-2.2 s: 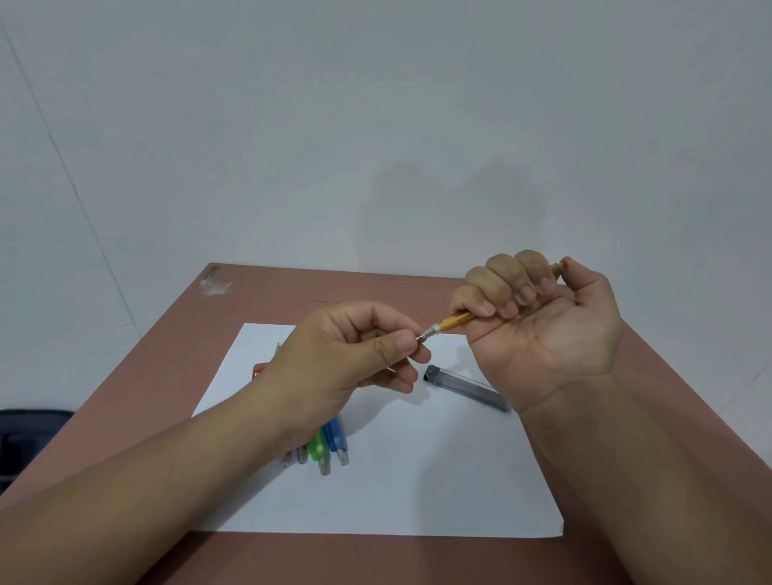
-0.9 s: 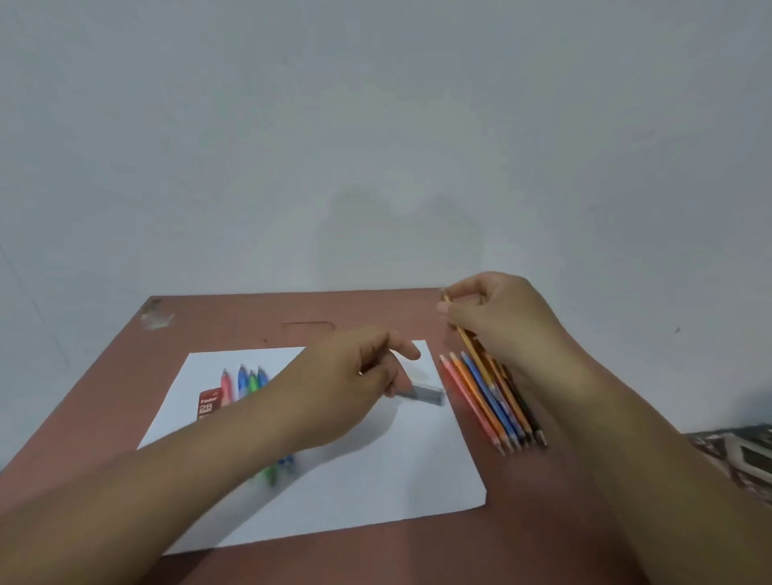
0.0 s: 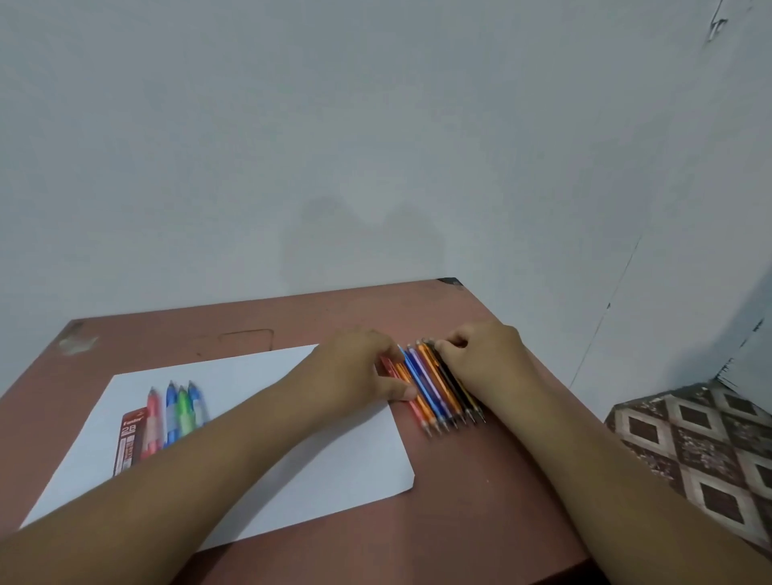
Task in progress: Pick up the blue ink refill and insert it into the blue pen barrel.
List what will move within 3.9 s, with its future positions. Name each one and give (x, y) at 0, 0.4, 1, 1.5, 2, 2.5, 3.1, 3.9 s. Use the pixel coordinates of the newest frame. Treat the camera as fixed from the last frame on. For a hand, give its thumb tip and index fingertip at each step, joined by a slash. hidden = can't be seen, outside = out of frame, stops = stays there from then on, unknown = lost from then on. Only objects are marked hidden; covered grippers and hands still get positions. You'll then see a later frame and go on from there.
yellow mechanical pencil: (464, 385) (441, 372) stops
blue mechanical pencil: (198, 408) (198, 408) (198, 408) (192, 432) (200, 375) (206, 309) (119, 345) (99, 359)
small clear pencil cap: (214, 477) (214, 477) (214, 477) (225, 477) (249, 366) (273, 258) (204, 286) (267, 350)
left hand: (417, 389)/(405, 355) (363, 355)/(353, 360) (178, 342)/(176, 365) (170, 361)/(169, 376) (168, 357)/(183, 357) (212, 356)/(214, 354) (206, 338)/(215, 332) (188, 359)/(191, 355)
right hand: (438, 333)/(443, 345) (455, 316)/(454, 341) (237, 369)/(222, 369) (219, 390)/(202, 394) (248, 363)/(235, 376) (247, 326)/(237, 332) (207, 366)/(189, 363) (280, 345)/(272, 355)

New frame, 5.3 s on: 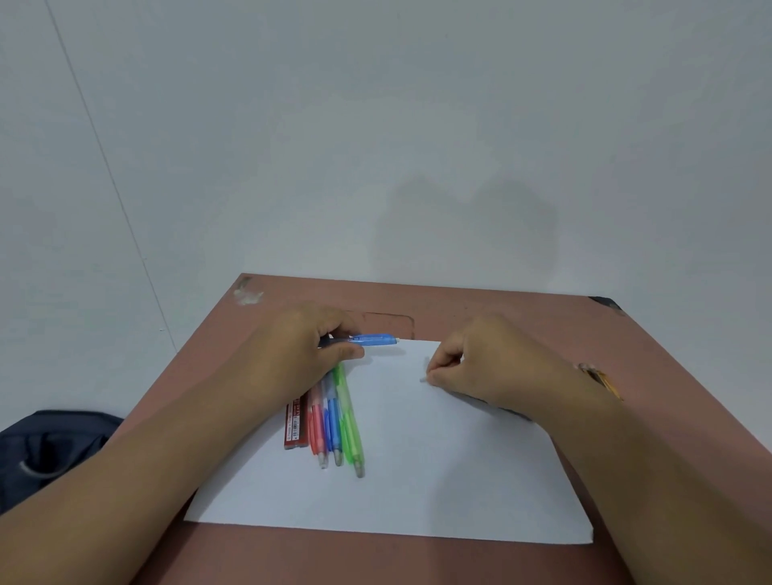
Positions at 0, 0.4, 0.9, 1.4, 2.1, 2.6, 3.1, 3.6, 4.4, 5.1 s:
blue mechanical pencil: (347, 341) (378, 333) (383, 342) (437, 348) stops
lead refill case with red cap: (296, 420) (296, 420) (296, 420) (296, 420) (284, 402) (358, 333) (447, 348) (445, 335) (453, 322) (452, 316)
left hand: (361, 348)/(364, 343) (379, 340)/(393, 321) (349, 335)/(369, 335) (297, 324)/(305, 321) (287, 332)/(284, 318) (322, 297)/(330, 293) (435, 306)/(436, 305) (412, 298)/(418, 292) (408, 313)/(418, 316) (411, 332)/(425, 332)
right hand: (431, 373)/(436, 383) (420, 330)/(412, 330) (437, 337)/(430, 344) (388, 336)/(366, 329) (268, 434)/(288, 362) (366, 309)/(380, 293) (432, 320)/(465, 290) (429, 341)/(423, 317) (454, 330)/(441, 308) (453, 328)/(420, 314)

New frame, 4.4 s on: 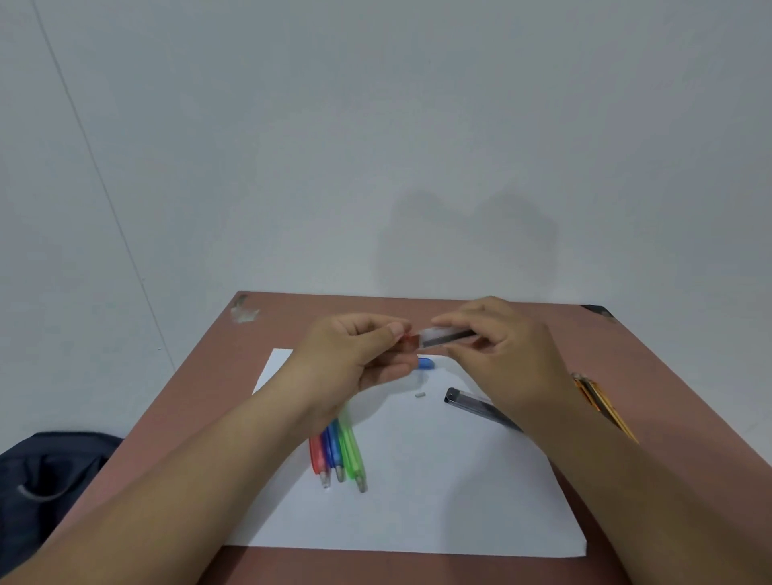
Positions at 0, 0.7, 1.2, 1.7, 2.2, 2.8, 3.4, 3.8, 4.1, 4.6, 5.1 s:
lead refill case with red cap: (440, 338) (440, 331) (445, 325) (443, 330) (443, 331) (444, 330) (449, 335) (453, 326) (450, 328) (456, 322) (466, 315)
thin pencil lead: hidden hidden hidden hidden hidden hidden hidden hidden hidden (412, 337) (400, 324)
left hand: (399, 329)/(409, 331) (403, 348)/(417, 347) (387, 316)/(407, 335) (394, 319)/(415, 344) (390, 325)/(413, 344) (390, 333)/(410, 348) (389, 341)/(413, 347) (412, 350)/(417, 353) (415, 347)/(414, 356) (398, 337)/(404, 346) (360, 319)/(372, 330)
right hand: (445, 344)/(431, 323) (443, 342)/(411, 330) (460, 324)/(423, 286) (456, 327)/(418, 303) (454, 326)/(427, 292) (457, 324)/(427, 289) (461, 325)/(435, 306) (463, 321)/(446, 283) (459, 324)/(441, 288) (464, 314)/(453, 280) (476, 309)/(467, 290)

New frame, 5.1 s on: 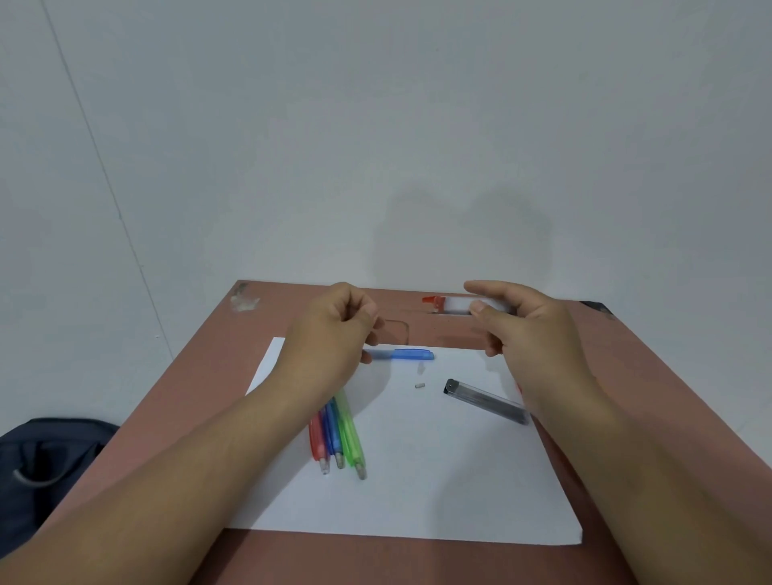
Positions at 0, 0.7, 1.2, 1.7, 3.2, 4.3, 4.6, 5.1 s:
blue mechanical pencil: (391, 355) (391, 355) (391, 355) (391, 355) (391, 355) (405, 318) stops
lead refill case with red cap: (468, 306) (450, 312) (434, 329) (440, 324) (417, 399) stops
thin pencil lead: (402, 315) (417, 304) (406, 276) (407, 277) (428, 319) (452, 303) stops
left hand: (362, 309)/(373, 320) (393, 307)/(400, 318) (367, 285)/(375, 297) (367, 286)/(377, 299) (413, 310)/(422, 317) (390, 317)/(400, 316) stops
right hand: (478, 301)/(470, 282) (451, 317)/(451, 313) (429, 333)/(432, 297) (435, 329)/(443, 280) (449, 325)/(439, 319) (457, 308)/(469, 296) (458, 305)/(471, 293) (451, 304)/(463, 296)

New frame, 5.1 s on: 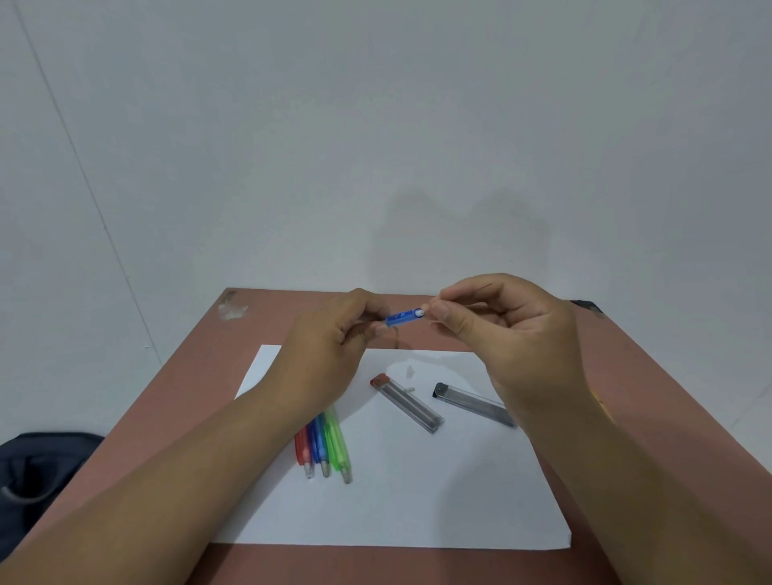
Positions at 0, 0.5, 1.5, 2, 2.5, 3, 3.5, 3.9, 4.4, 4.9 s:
blue mechanical pencil: (384, 322) (385, 322) (390, 322) (380, 314) (369, 316) (373, 323) (375, 327) (372, 328) (355, 320) (356, 323)
small clear pencil cap: (410, 372) (410, 372) (410, 372) (410, 372) (410, 372) (410, 372) (410, 372) (410, 372) (408, 366) (419, 307)
tiny white pencil eraser: (410, 390) (410, 390) (410, 390) (410, 390) (407, 391) (437, 301) (431, 306) (430, 322) (410, 307) (411, 309)
left hand: (381, 323)/(391, 320) (382, 323)/(394, 319) (384, 323)/(393, 318) (379, 318)/(383, 315) (372, 316)/(380, 307) (378, 324)/(382, 319) (386, 329)/(387, 326) (371, 326)/(386, 324) (349, 317)/(363, 315) (353, 323)/(366, 319)
right hand: (434, 308)/(444, 299) (435, 307)/(445, 296) (433, 317)/(441, 289) (435, 327)/(428, 306) (408, 381)/(406, 390) (447, 308)/(438, 305) (444, 307)/(437, 304) (439, 317)/(427, 318) (409, 364)/(402, 355) (428, 309)/(426, 304)

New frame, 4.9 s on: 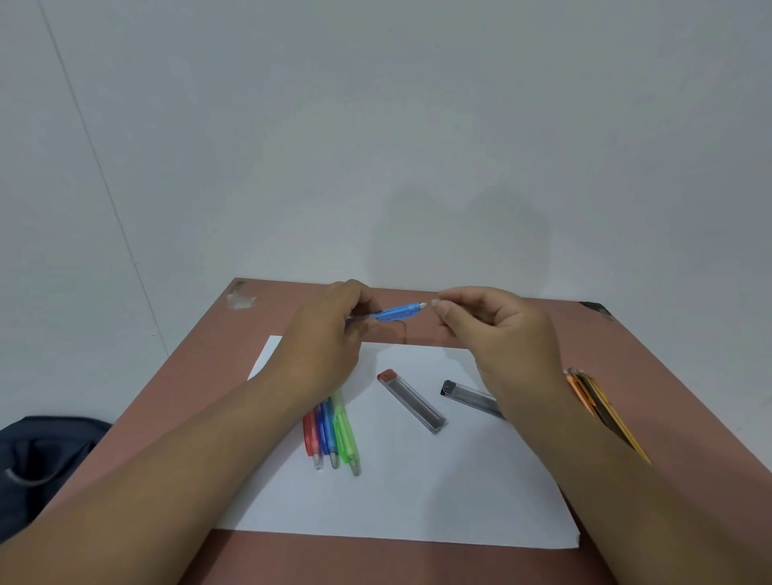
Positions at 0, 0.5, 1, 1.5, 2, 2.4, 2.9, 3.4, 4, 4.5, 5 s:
blue mechanical pencil: (373, 316) (379, 317) (418, 326) (527, 309) (535, 308) (536, 308) (535, 310) (536, 308) (527, 312) (498, 293) (542, 328)
small clear pencil cap: (434, 303) (434, 306) (463, 291) (588, 271) (599, 274) (603, 275) (599, 277) (604, 275) (591, 281) (548, 250) (539, 266)
left hand: (364, 317)/(377, 313) (374, 318)/(384, 315) (422, 338)/(421, 328) (411, 300)/(459, 357) (418, 304)/(477, 356) (417, 305)/(477, 355) (418, 305)/(475, 351) (423, 313)/(473, 349) (459, 360)/(462, 360) (443, 349)/(446, 352) (483, 376)/(492, 355)
right hand: (441, 305)/(440, 300) (440, 311)/(436, 304) (461, 285)/(432, 305) (580, 262)/(565, 295) (587, 267)/(575, 296) (592, 267)/(576, 298) (588, 271)/(577, 300) (593, 266)/(577, 298) (579, 276)/(572, 304) (514, 264)/(484, 269) (536, 308)/(537, 293)

